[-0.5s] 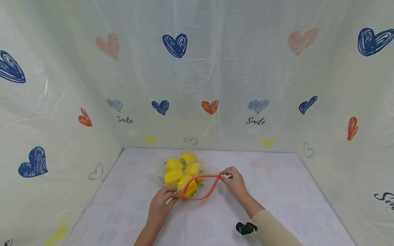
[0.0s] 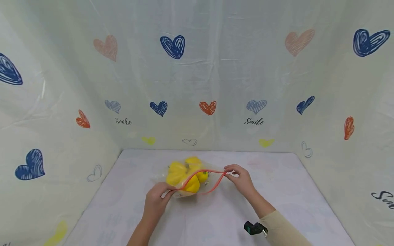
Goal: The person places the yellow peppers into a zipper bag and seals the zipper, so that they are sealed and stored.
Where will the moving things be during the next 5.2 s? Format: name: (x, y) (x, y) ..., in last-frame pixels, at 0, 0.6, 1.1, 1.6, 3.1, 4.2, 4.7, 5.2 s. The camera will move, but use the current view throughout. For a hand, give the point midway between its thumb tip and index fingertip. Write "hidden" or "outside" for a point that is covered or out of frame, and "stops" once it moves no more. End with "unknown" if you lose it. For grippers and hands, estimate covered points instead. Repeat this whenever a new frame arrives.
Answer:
zipper bag of yellow peppers: (188, 176) (193, 176) (197, 176) (202, 180) (213, 188) stops
left hand: (174, 192) (168, 182) (166, 173) (170, 167) (178, 166) (201, 168) (226, 169) (239, 169)
right hand: (223, 174) (226, 169) (231, 164) (240, 163) (253, 168) stops

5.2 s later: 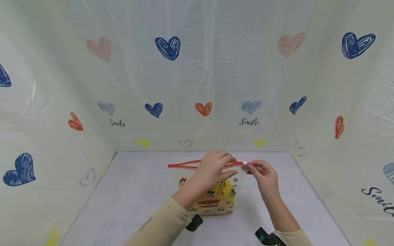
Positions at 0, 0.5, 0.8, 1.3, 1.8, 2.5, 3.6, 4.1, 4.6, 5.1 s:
left hand: (236, 169) (242, 165) (242, 166) (240, 166) (238, 166) (229, 166) (214, 166) (207, 166) (200, 168) (192, 168)

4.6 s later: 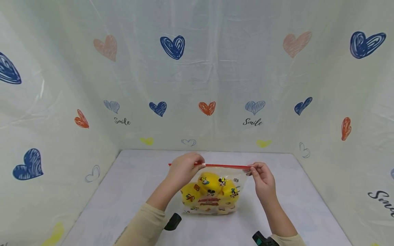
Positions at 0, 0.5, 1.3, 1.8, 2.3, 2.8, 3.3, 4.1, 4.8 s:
left hand: (202, 167) (195, 167) (185, 167) (180, 167) (174, 167) stops
right hand: (251, 169) (250, 169) (252, 168) (251, 169) (252, 170) (252, 170) (252, 169) (240, 182) (230, 190)

